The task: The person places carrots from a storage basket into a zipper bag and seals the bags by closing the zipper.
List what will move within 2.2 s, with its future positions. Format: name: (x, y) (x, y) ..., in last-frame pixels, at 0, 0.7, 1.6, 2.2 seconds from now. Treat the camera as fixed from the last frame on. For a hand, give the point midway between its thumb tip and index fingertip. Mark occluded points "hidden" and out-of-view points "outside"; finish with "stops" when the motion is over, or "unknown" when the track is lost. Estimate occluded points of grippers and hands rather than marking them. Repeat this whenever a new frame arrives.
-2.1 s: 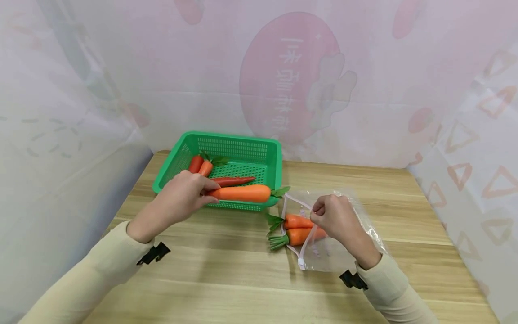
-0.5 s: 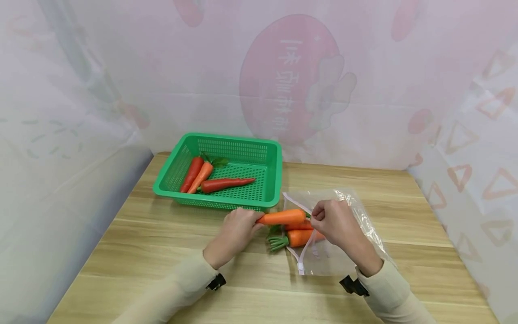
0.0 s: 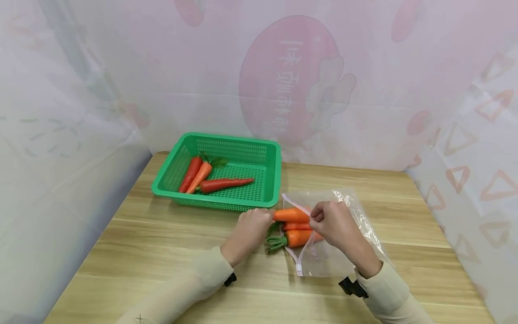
left hand: (268, 217) (279, 219) (279, 224) (238, 191)

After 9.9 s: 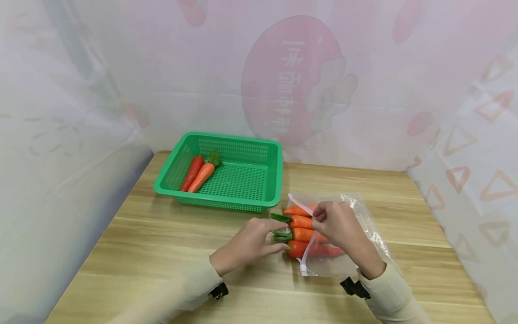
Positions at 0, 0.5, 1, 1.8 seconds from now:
left hand: (281, 236) (247, 199) (200, 179) (188, 185)

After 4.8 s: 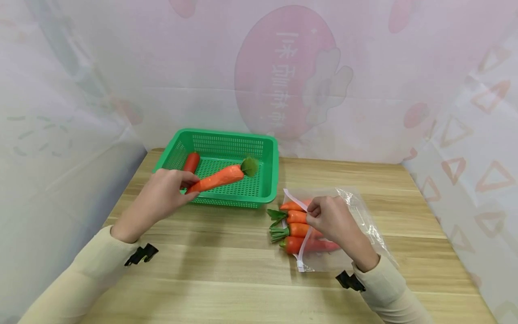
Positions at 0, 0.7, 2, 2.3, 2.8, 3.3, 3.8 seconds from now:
orange carrot with green leaves: hidden (233, 214) (272, 226) (282, 224) (295, 221) (300, 218) (301, 218)

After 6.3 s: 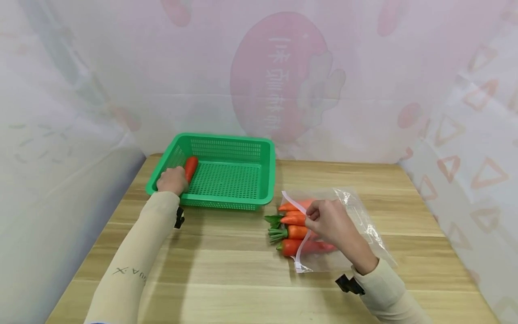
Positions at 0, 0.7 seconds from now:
left hand: (177, 182) (171, 172)

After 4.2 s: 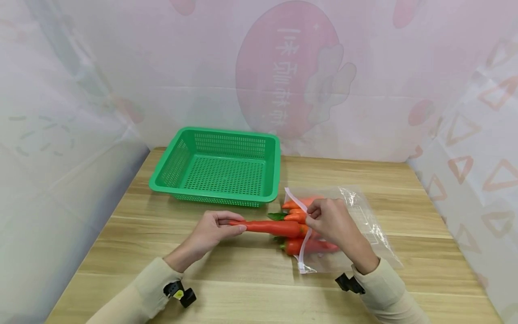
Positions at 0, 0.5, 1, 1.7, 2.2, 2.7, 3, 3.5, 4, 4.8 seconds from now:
long red carrot: (270, 227) (287, 228) (298, 234) (300, 239) (312, 248) stops
left hand: (239, 224) (262, 224) (279, 230) (289, 236) (273, 225) (262, 218) (265, 215) (278, 209) (286, 221) (282, 218)
right hand: (302, 217) (304, 216) (304, 217) (302, 219) (303, 220) (309, 222) (316, 222) (323, 226) (329, 231) (329, 259)

